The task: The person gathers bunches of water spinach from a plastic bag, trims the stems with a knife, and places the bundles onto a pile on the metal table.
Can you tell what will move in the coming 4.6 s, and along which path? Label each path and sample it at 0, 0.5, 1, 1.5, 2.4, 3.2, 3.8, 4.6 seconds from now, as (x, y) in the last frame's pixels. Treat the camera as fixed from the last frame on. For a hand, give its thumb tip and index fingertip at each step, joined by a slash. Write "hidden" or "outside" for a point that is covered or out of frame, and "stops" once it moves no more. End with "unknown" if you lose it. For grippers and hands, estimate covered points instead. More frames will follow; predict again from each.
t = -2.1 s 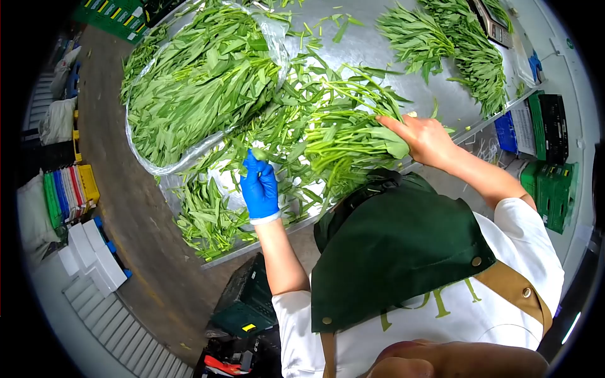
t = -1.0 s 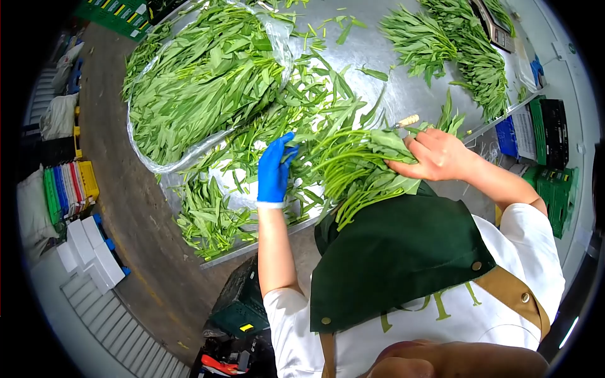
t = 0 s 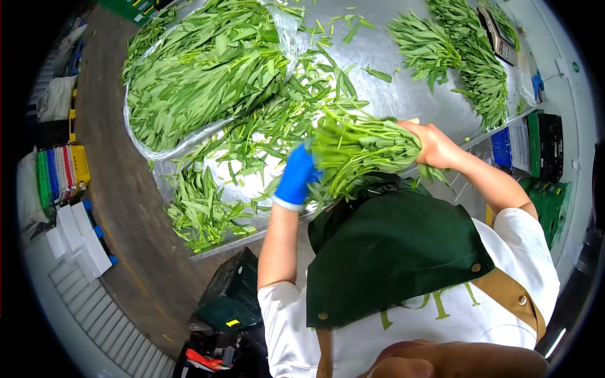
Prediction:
bunch of water spinach: (371, 149) (372, 151) (374, 140) (382, 140) (405, 141) (411, 146) (418, 144) (364, 155)
left hand: (318, 153)/(315, 138) (332, 145)/(318, 147) (315, 140)/(314, 140) (346, 148)/(338, 137) (288, 131)/(287, 126) (387, 168)/(378, 135) (278, 139)/(239, 121) (366, 155)/(357, 117)
right hand: (408, 158)/(392, 129) (403, 162)/(392, 133) (402, 164)/(391, 134) (402, 172)/(386, 146) (426, 168)/(411, 158) (431, 180)/(414, 173) (437, 176)/(419, 169) (385, 189)/(375, 160)

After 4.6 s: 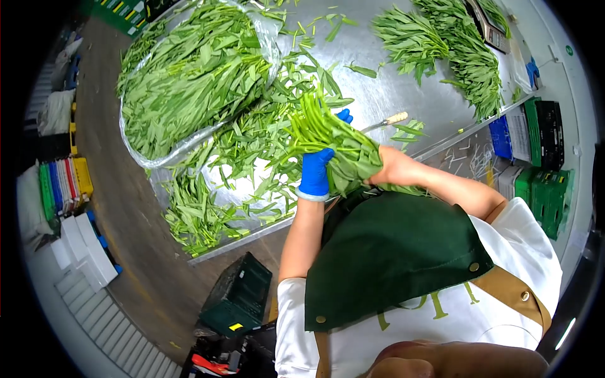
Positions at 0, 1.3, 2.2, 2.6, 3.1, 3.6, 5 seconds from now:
bunch of water spinach: (345, 151) (317, 104) (321, 139) (419, 68) (421, 52) stops
left hand: (339, 149)/(331, 112) (264, 152)/(265, 143) (286, 129)/(298, 113) (288, 91)/(303, 81) (367, 95)/(367, 82) (276, 158)/(273, 152) (214, 76)/(208, 61)
right hand: (366, 184)/(355, 155) (355, 124)/(352, 121) (376, 145)/(371, 129) (450, 73)/(444, 59) (459, 65)/(455, 50) (454, 72)/(453, 67) (232, 92)/(229, 82)

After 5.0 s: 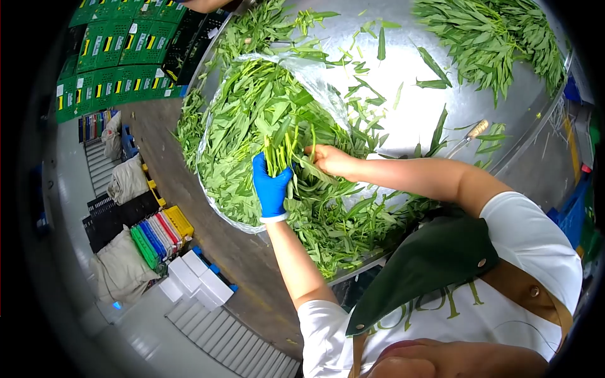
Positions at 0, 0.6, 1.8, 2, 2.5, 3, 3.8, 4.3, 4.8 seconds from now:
bunch of water spinach: (288, 170) (268, 225) (382, 259) (388, 260) (392, 267) (364, 258) (407, 249) (404, 242) (417, 188)
knife with wooden handle: (467, 139) (467, 139) (404, 237) (382, 251) (376, 246) (430, 195) (438, 195) (438, 195) hidden
left hand: (288, 167)/(273, 151) (236, 232)/(211, 223) (359, 256)/(349, 230) (367, 254)/(359, 231) (384, 260)/(372, 234) (344, 270)/(325, 250) (372, 246)/(379, 219) (368, 242)/(368, 215) (381, 214)/(365, 197)
right hand: (313, 170)/(304, 155) (339, 215)/(315, 217) (425, 237)/(415, 240) (410, 233)/(394, 236) (399, 229)/(392, 226) (449, 192)/(440, 185) (437, 269)/(414, 231) (435, 257)/(412, 219) (448, 178)/(419, 156)

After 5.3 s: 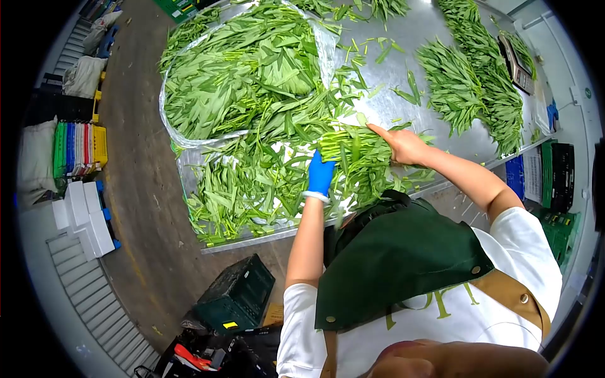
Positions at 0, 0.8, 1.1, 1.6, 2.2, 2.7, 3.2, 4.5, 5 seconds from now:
bunch of water spinach: (364, 153) (378, 158) (376, 162) (371, 165) (373, 166) (380, 160) (383, 154) (391, 161) (392, 169)
left hand: (333, 158)/(328, 146) (353, 160)/(348, 142) (312, 151)/(311, 142) (318, 154)/(320, 138) (320, 154)/(324, 142) (289, 153)/(283, 145) (273, 149)/(271, 141) (380, 165)/(351, 127) (278, 129)/(283, 128)
right hand: (396, 153)/(371, 124) (412, 153)/(380, 140) (415, 155)/(384, 143) (414, 156)/(384, 147) (420, 167)/(389, 139) (412, 169)/(395, 129) (421, 165)/(401, 126) (414, 178)/(393, 158) (423, 190)/(405, 171)

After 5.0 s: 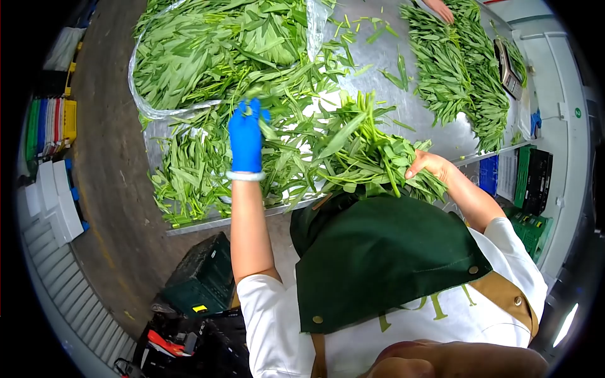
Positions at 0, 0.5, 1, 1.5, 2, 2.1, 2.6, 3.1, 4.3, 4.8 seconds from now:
bunch of water spinach: (376, 153) (380, 158) (378, 158) (377, 155) (377, 149) (382, 153) (388, 147) (391, 144) (328, 150) (349, 149)
left hand: (256, 98)/(262, 98) (275, 104)/(277, 98) (287, 108)/(292, 105) (315, 127)/(316, 131) (301, 117)/(303, 110) (267, 101)/(274, 106) (247, 109)/(257, 112) (292, 145)/(296, 134) (331, 128)/(322, 112) (349, 124)/(323, 84)
right hand: (409, 178)/(389, 156) (410, 184)/(386, 156) (410, 182)/(388, 155) (408, 181)/(385, 152) (403, 176)/(381, 147) (411, 178)/(388, 148) (415, 176)/(393, 145) (419, 176)/(397, 146) (357, 133)/(363, 98) (350, 132)/(360, 136)

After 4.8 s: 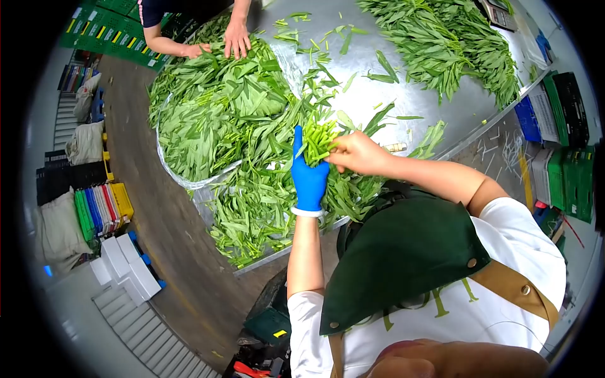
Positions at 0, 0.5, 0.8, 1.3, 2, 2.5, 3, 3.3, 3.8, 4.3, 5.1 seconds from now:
bunch of water spinach: (336, 175) (317, 145) (356, 110) (362, 132) (372, 98) (360, 123) (361, 125) (364, 122) (373, 117) (401, 91) (439, 82)
left hand: (330, 153)/(297, 128) (358, 158)/(364, 145) (349, 156)/(345, 145) (350, 154)/(366, 150) (337, 142)/(344, 138) (362, 150)/(367, 149) (367, 155)/(369, 155) (368, 164)/(369, 164) (362, 164)/(362, 154) (338, 136)/(349, 132) (365, 137)/(369, 136)
right hand: (326, 163)/(340, 161) (370, 181)/(356, 167) (372, 155)/(368, 145) (387, 140)/(380, 150) (396, 110)/(395, 112) (376, 160)/(371, 153) (374, 161)/(367, 150) (374, 157)/(367, 147) (389, 156)/(384, 147) (441, 129)/(431, 118) (484, 88)/(473, 74)

